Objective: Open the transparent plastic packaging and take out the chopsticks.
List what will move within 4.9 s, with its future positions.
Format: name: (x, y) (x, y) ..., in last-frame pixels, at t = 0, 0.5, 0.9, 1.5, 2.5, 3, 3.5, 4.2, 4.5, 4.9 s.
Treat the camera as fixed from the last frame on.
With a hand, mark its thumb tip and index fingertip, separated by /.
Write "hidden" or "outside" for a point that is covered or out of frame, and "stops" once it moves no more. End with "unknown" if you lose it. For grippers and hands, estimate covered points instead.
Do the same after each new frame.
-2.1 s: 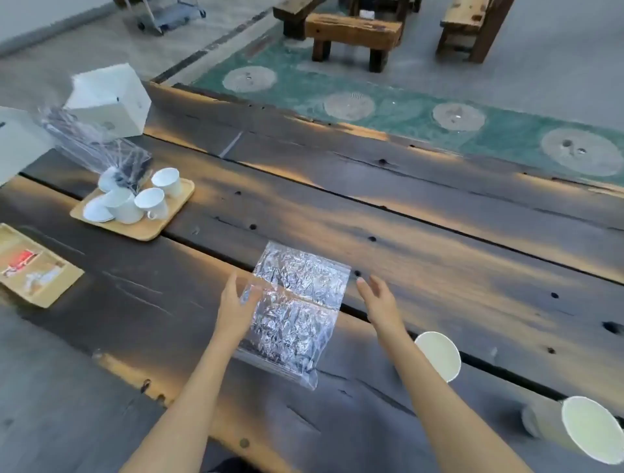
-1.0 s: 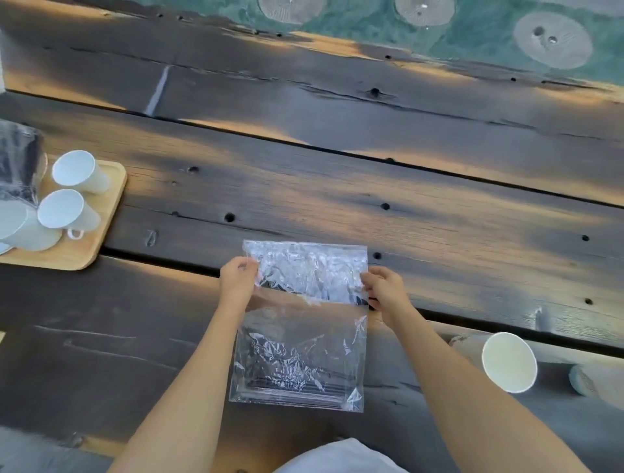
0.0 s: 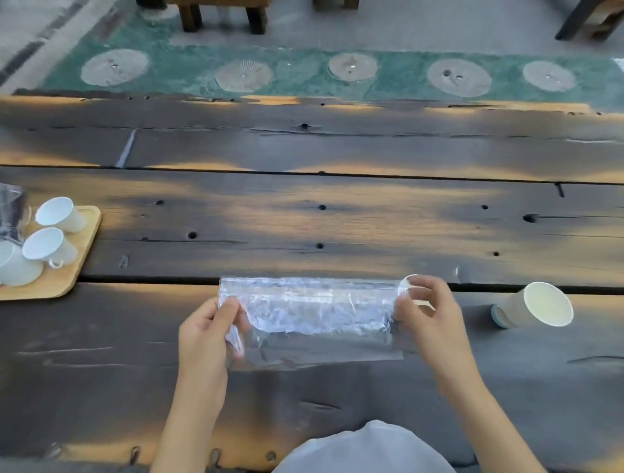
transparent plastic bag: (312, 322) (365, 339) (389, 346) (361, 334) (341, 334) (356, 322) (334, 350) (363, 332) (345, 339) (322, 358)
bunch of black chopsticks: hidden hidden hidden hidden (386, 387) (387, 386) (391, 403) (398, 394) (391, 391) (407, 409)
left hand: (234, 300)/(242, 327) (316, 299)/(338, 311) (328, 308)/(348, 332) (318, 306)/(324, 315) (225, 280)/(240, 279) (295, 286)/(295, 269) (278, 271)/(289, 289) (292, 270)/(316, 231) (368, 287)/(355, 265) (316, 228)/(322, 240)
right hand: (400, 299)/(402, 286) (317, 308)/(312, 289) (344, 295)/(340, 307) (391, 281)/(391, 257) (430, 288)/(425, 303) (428, 290)/(404, 288) (433, 306)/(398, 298) (429, 285)/(406, 292) (409, 288)/(396, 301) (420, 295)/(405, 310)

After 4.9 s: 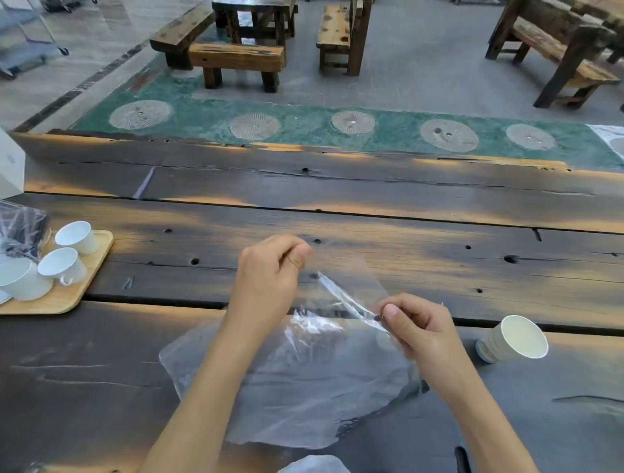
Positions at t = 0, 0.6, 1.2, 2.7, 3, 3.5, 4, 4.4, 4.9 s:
transparent plastic bag: (302, 361) (340, 240) (337, 257) (335, 293) (349, 297) (376, 323) (367, 369) (378, 370) (382, 376)
bunch of black chopsticks: (375, 410) (334, 336) (258, 301) (248, 299) (252, 301) (258, 304) (291, 307) (308, 313) (317, 329)
bunch of clear-wrapped chopsticks: hidden (337, 340) (254, 299) (244, 297) (249, 299) (255, 302) (288, 305) (306, 312) (315, 328)
left hand: (302, 245)/(306, 256) (317, 328)/(326, 336) (273, 312)/(276, 303) (264, 313)/(262, 303) (267, 316)/(267, 306) (253, 298)/(274, 308) (284, 309)/(289, 304) (298, 316)/(305, 323) (299, 326)/(298, 337)
right hand: (386, 304)/(373, 317) (399, 245)/(390, 245) (485, 238)/(498, 193) (434, 280)/(432, 288) (457, 263)/(450, 279) (401, 324)/(373, 287) (313, 338)/(312, 298) (300, 310)/(300, 298) (310, 306)/(312, 305)

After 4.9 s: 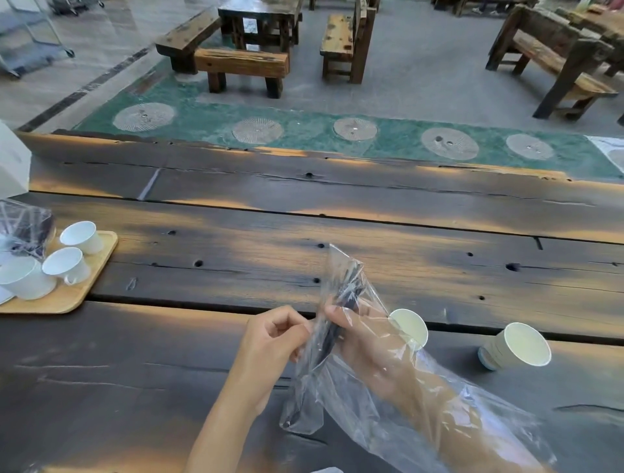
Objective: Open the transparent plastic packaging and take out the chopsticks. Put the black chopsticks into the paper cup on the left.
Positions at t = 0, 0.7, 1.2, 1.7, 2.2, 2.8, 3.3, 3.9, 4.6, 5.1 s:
transparent plastic bag: (390, 380) (375, 354) (349, 356) (228, 316) (221, 326) (219, 333) stops
bunch of black chopsticks: (328, 332) (337, 337) (352, 303) (358, 305) (332, 378) (309, 362) (300, 351) (310, 366) (319, 357) (342, 358)
bunch of clear-wrapped chopsticks: (326, 331) (336, 337) (353, 303) (358, 305) (335, 368) stops
left hand: (308, 329)/(307, 340) (264, 275)/(277, 281) (244, 328)/(254, 340) (201, 379)/(208, 377) (237, 383)/(237, 389) (303, 372)/(296, 366) (294, 355)/(286, 359) (312, 359)/(307, 365) (322, 340)/(323, 348) (349, 339)/(351, 354)
right hand: (321, 309)/(322, 308) (331, 304)/(337, 320) (366, 283)/(365, 291) (367, 286)/(365, 291) (333, 350)/(337, 351) (360, 361)/(357, 370) (345, 357)/(345, 365) (335, 357)/(338, 360) (326, 340)/(329, 345) (344, 319)/(345, 328)

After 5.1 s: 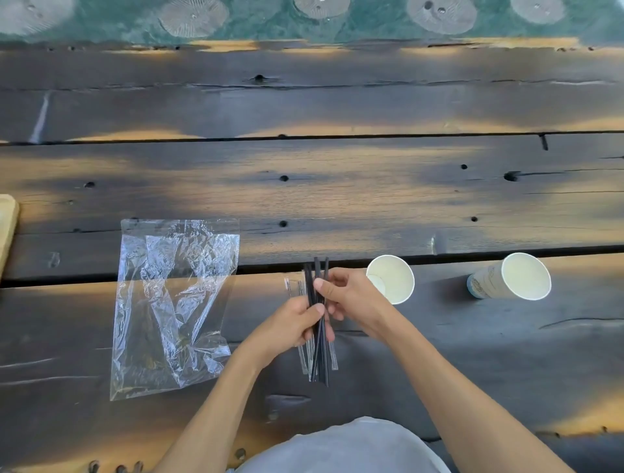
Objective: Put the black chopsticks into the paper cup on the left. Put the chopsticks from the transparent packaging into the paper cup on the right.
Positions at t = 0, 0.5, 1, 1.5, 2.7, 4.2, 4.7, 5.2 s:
bunch of black chopsticks: (318, 317) (351, 283) (456, 258) (400, 276) stops
bunch of clear-wrapped chopsticks: (309, 330) (309, 330) (309, 330) (309, 330) (309, 332) (571, 271) (520, 269) (559, 267)
left hand: (322, 303)/(326, 318) (347, 302)/(346, 324) (288, 308)/(296, 312) (283, 323)/(291, 325) (301, 318)/(310, 320) (391, 356)/(358, 306) (390, 356)/(359, 306) (373, 349)/(353, 311)
right hand: (313, 282)/(316, 292) (344, 274)/(349, 279) (465, 245)/(466, 251) (401, 268)/(401, 271) (306, 317)/(307, 315) (588, 265)/(585, 270) (545, 271)/(538, 277) (532, 264)/(525, 255)

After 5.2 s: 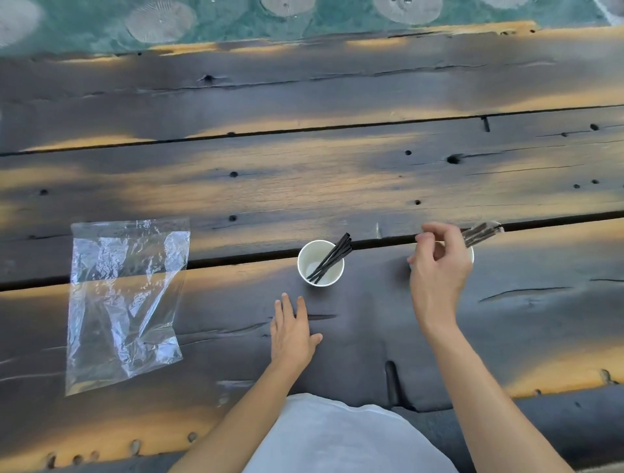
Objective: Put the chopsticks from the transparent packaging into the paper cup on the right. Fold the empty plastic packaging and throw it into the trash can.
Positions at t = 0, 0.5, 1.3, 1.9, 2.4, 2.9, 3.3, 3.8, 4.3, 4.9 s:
transparent plastic bag: (127, 300) (127, 300) (140, 278) (197, 299) (205, 282) (207, 285) (208, 283) (212, 283) (198, 293) (202, 320)
bunch of clear-wrapped chopsticks: (470, 239) (446, 246) stops
left hand: (317, 331)/(298, 296) (77, 371)/(65, 360) (128, 362)/(129, 357) (190, 294)/(181, 269) (191, 297)/(185, 271) (208, 366)/(191, 331) (147, 285)/(138, 274) (144, 269)/(143, 261) (122, 282)/(125, 277) (120, 343)/(132, 333)
right hand: (426, 236)/(418, 227) (229, 320)/(221, 325) (207, 308)/(209, 316) (277, 320)/(272, 327) (287, 303)/(295, 313) (281, 306)/(274, 317) (255, 256)/(253, 246) (248, 232)/(255, 219) (238, 226)/(236, 220) (249, 269)/(246, 273)

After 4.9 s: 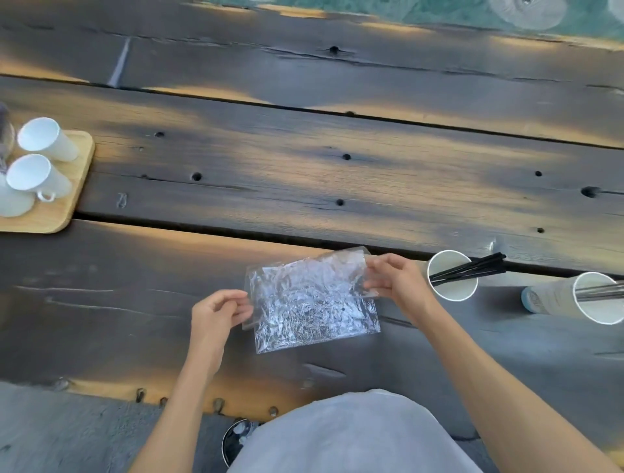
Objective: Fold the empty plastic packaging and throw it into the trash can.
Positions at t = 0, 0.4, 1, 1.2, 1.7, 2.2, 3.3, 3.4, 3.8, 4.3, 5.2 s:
transparent plastic bag: (312, 302) (316, 303) (316, 303) (314, 303) (313, 301) (320, 300) (307, 295) (309, 294) (323, 289) (328, 318) (287, 441)
left hand: (232, 304)/(244, 298) (254, 332)/(243, 316) (260, 336)/(251, 320) (251, 336)/(250, 323) (267, 333)/(268, 325) (303, 264)/(307, 260) (271, 287)/(273, 284) (273, 289)/(275, 288) (278, 291)/(281, 295) (270, 291)/(282, 289) outside
right hand: (372, 264)/(367, 266) (376, 310)/(380, 288) (383, 326)/(379, 314) (387, 328)/(378, 320) (368, 329)/(366, 334) (386, 325)/(378, 322) (350, 283)/(348, 291) (344, 285)/(347, 293) (359, 281)/(356, 283) (371, 277)/(366, 285) (318, 410)/(310, 401)

